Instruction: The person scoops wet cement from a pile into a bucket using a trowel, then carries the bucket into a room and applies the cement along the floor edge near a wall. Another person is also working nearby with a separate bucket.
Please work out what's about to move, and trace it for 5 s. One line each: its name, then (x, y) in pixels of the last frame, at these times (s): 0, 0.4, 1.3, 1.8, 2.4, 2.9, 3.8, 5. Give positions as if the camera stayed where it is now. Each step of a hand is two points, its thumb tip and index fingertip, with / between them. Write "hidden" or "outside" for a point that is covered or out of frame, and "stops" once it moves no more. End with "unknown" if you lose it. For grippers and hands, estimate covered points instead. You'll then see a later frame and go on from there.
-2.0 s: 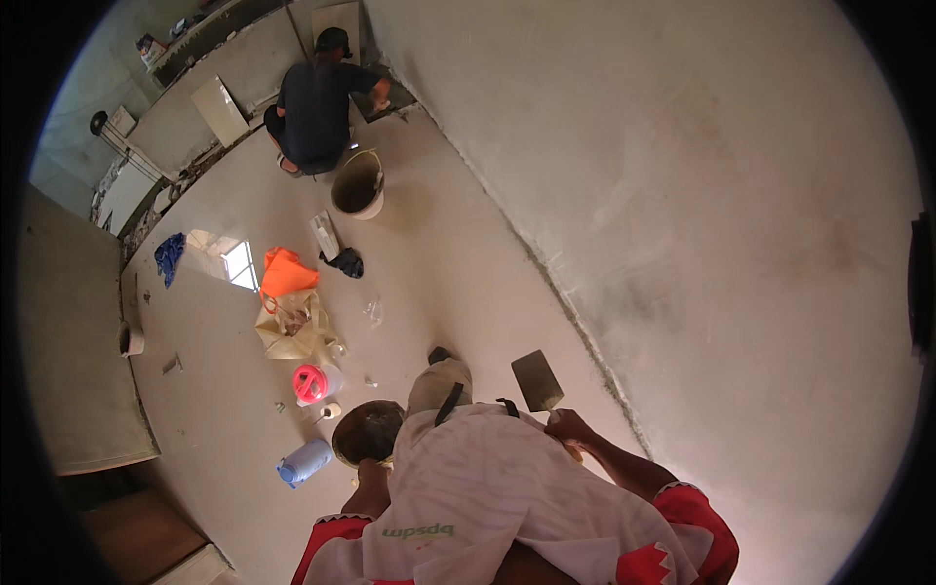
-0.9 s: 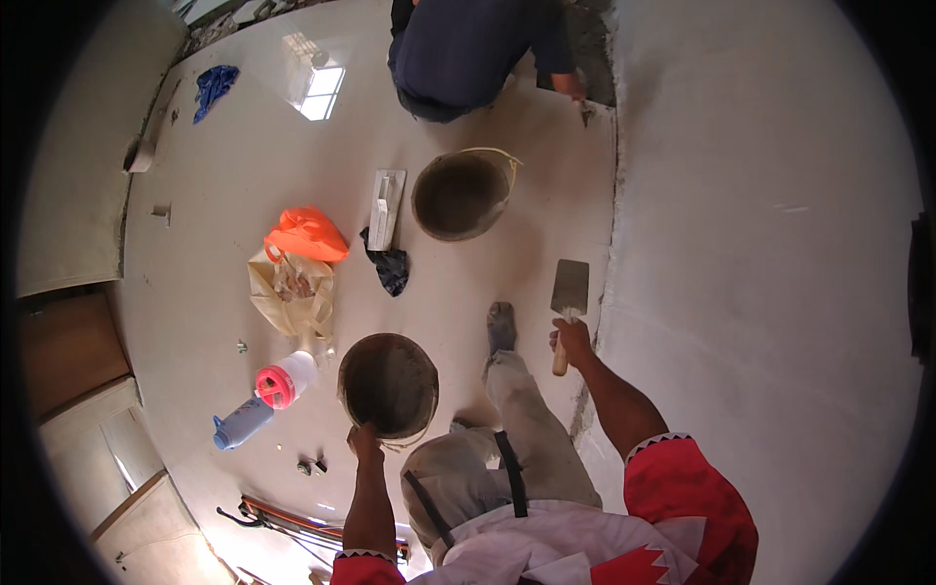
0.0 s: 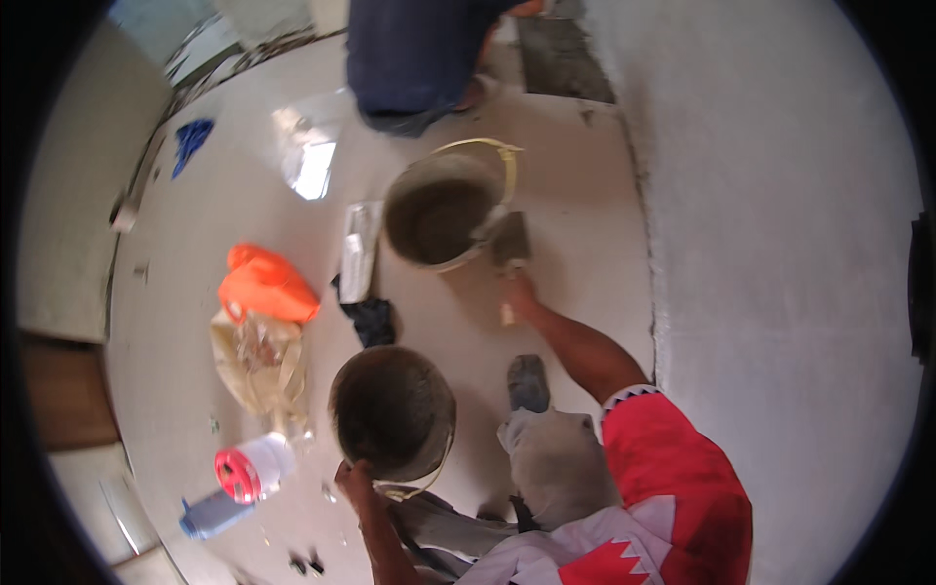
white bucket of wet cement with yellow handle: (390, 414) (384, 413) (393, 404) (420, 387) (432, 393) (430, 392) (430, 384) (431, 383)
square trowel with wooden handle: (510, 254) (431, 263) (614, 398) (634, 366) (491, 361) (453, 375) (481, 375) (642, 350)
white cement-stained bucket with a tool inside: (445, 211) (349, 233) (341, 234) stops
left hand: (365, 463)/(364, 457) (347, 444)/(344, 439) (344, 423)/(341, 425) (368, 404)/(362, 410) (395, 391)/(382, 406) (394, 390)/(382, 407) (385, 379)/(368, 391) (384, 381)/(372, 398)
right hand: (499, 273)/(506, 271) (436, 296)/(445, 286) (597, 430)/(609, 423) (616, 376)/(630, 374) (529, 386)/(532, 372) (482, 402)/(488, 393) (510, 410)/(512, 394) (621, 369)/(635, 368)

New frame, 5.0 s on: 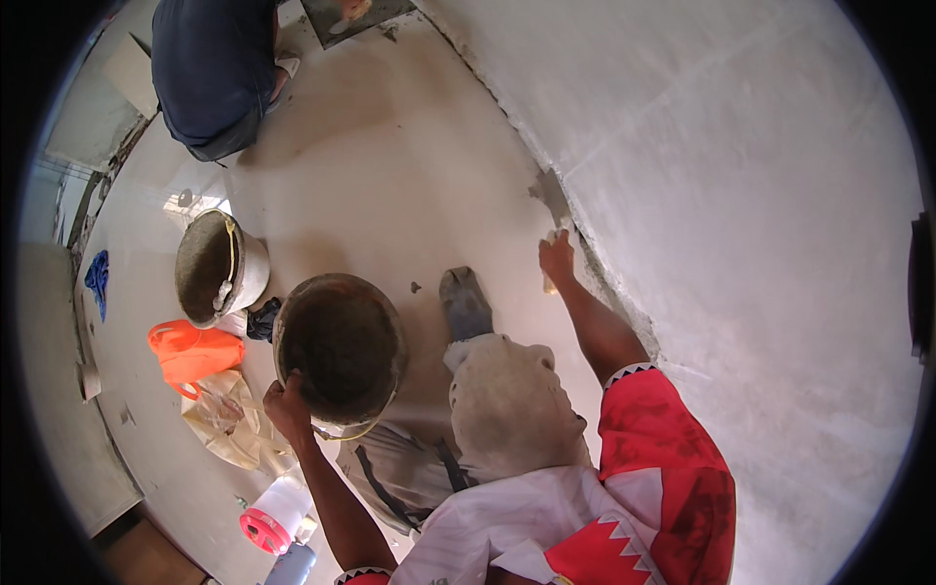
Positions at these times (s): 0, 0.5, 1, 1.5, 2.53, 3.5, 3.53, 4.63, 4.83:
square trowel with wooden handle: (554, 212) (565, 233) (564, 241) (587, 268) (376, 342) (499, 194) (504, 189) (555, 206) (531, 195)
right hand: (542, 241)/(559, 234) (551, 258)/(565, 245) (549, 272)/(565, 261) (573, 295)/(587, 287) (405, 350)/(407, 340) (506, 222)/(508, 222) (505, 219)/(509, 216) (537, 233)/(554, 221) (518, 229)/(530, 212)

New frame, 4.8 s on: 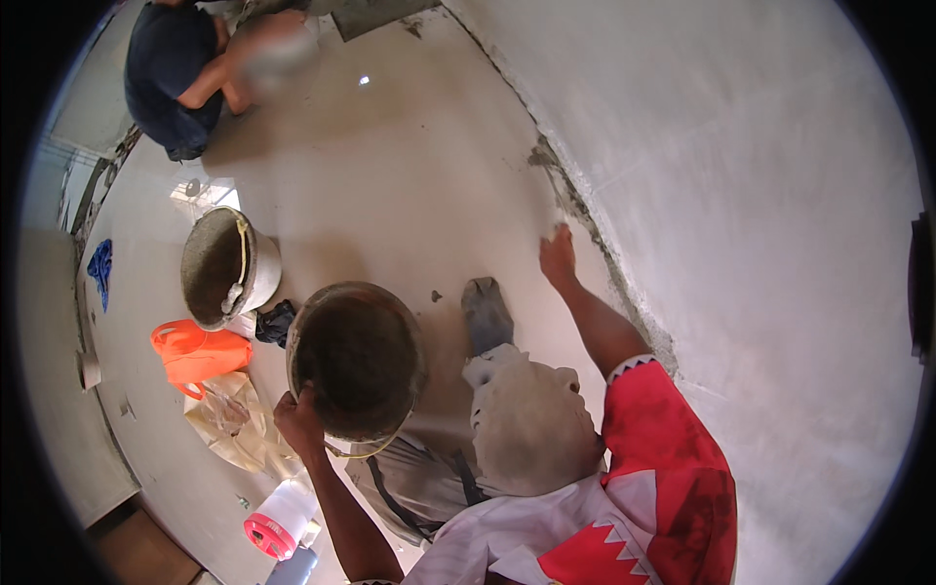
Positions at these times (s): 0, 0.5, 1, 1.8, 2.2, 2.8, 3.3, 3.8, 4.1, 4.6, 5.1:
square trowel with wooden handle: (556, 205) (569, 216) (602, 284) (609, 289) (475, 291) (394, 336) (415, 303) (491, 161) (508, 125) (535, 140) (556, 164)
left hand: (306, 383)/(307, 406) (309, 381)/(307, 406) (307, 384)/(308, 405) (308, 381)/(306, 406) (317, 375)/(313, 396) (327, 369)/(325, 394) (308, 387)/(308, 407) (303, 392)/(305, 413) stops
right hand: (540, 238)/(554, 222) (547, 242)/(565, 233) (580, 308)/(596, 297) (589, 315)/(604, 304) (504, 335)/(508, 315) (422, 345)/(436, 340) (464, 328)/(469, 322) (510, 173)/(502, 184) (489, 154)/(503, 151) (519, 162)/(537, 159) (542, 191)/(555, 186)

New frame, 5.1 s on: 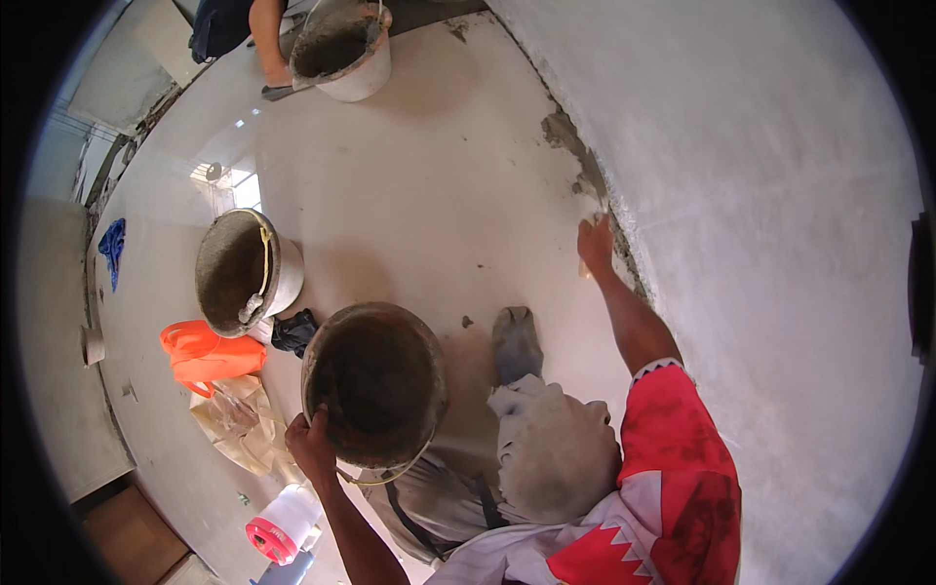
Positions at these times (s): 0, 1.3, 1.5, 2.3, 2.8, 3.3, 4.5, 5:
square trowel with wooden handle: (598, 193) (607, 212) (612, 219) (396, 372) (405, 366) (409, 369) (515, 109) (557, 118)
left hand: (320, 409)/(321, 429) (325, 405)/(329, 423) (322, 402)/(323, 418) (337, 398)/(337, 419) (341, 393)/(338, 410) (330, 398)/(330, 418) (317, 401)/(320, 418) (319, 397)/(321, 416)
right hand: (582, 220)/(595, 215) (594, 241)/(608, 234) (597, 251)/(611, 245) (432, 387)/(422, 371) (434, 389)/(431, 375) (462, 391)/(458, 375) (504, 137)/(514, 136) (544, 145)/(561, 143)

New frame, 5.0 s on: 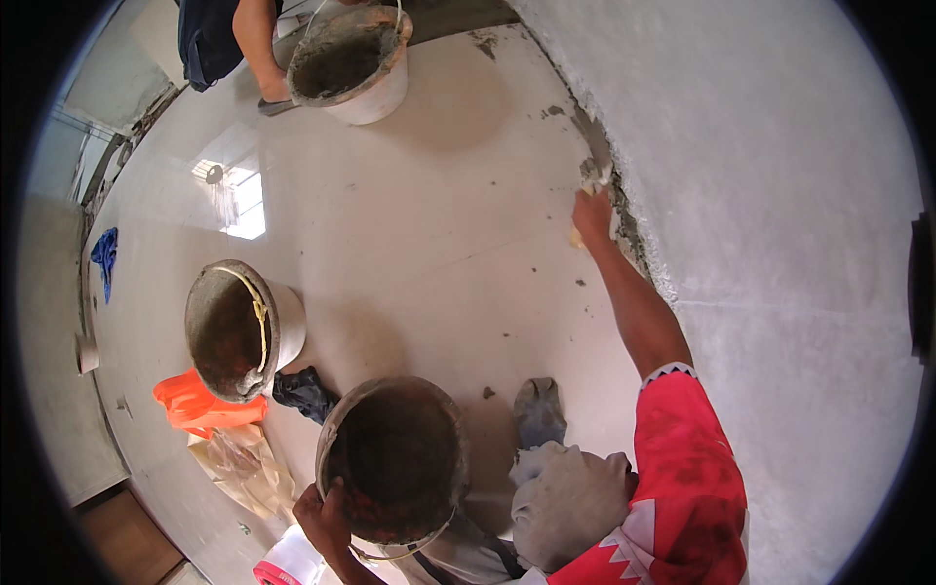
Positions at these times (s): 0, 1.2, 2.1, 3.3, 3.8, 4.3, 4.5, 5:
white bucket of wet cement with yellow handle: (392, 462) (390, 461) (381, 460) (410, 471) (394, 477) (391, 473) (386, 472) (380, 472)
square trowel with wooden handle: (595, 159) (616, 209) (605, 335) (437, 415) (430, 436) (481, 449) (451, 412) (460, 447)
left hand: (335, 483)/(338, 500) (331, 480)/(337, 489) (324, 479)/(324, 474) (361, 488)/(353, 484) (360, 482)/(354, 498) (378, 466)/(371, 471) (382, 463)/(377, 462) (370, 457)/(370, 451)
right hand: (580, 190)/(597, 187) (601, 246)/(617, 234) (580, 396)/(594, 377) (473, 449)/(470, 438) (487, 463)/(473, 445) (491, 447)/(479, 427) (495, 421)/(487, 403) (475, 452)/(482, 442)

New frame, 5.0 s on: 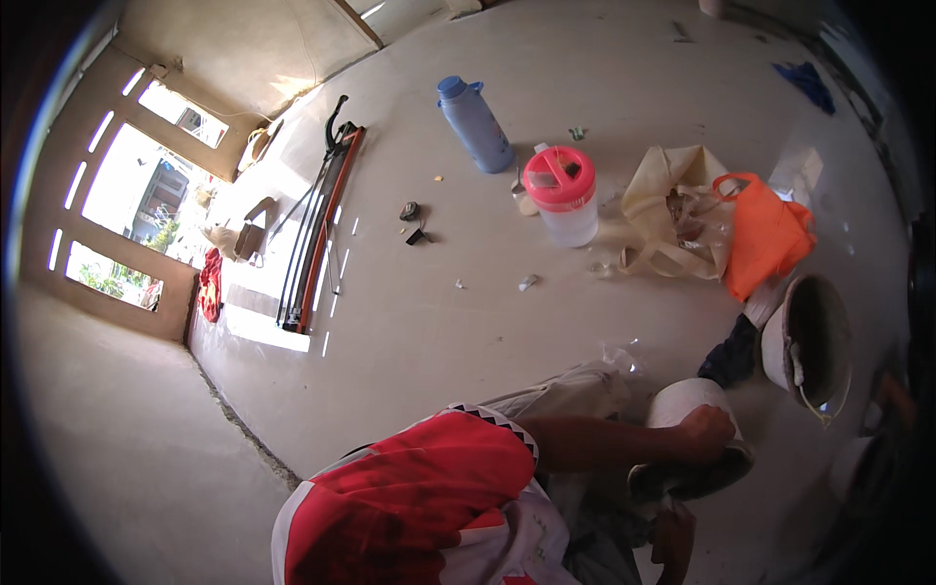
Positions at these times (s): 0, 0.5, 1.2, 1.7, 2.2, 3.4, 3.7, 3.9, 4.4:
left hand: (714, 448)/(712, 442) (718, 450)/(718, 442) (720, 434)/(718, 428) stops
right hand: (664, 513)/(661, 513) (674, 504)/(680, 500) (667, 497)/(679, 485) stops

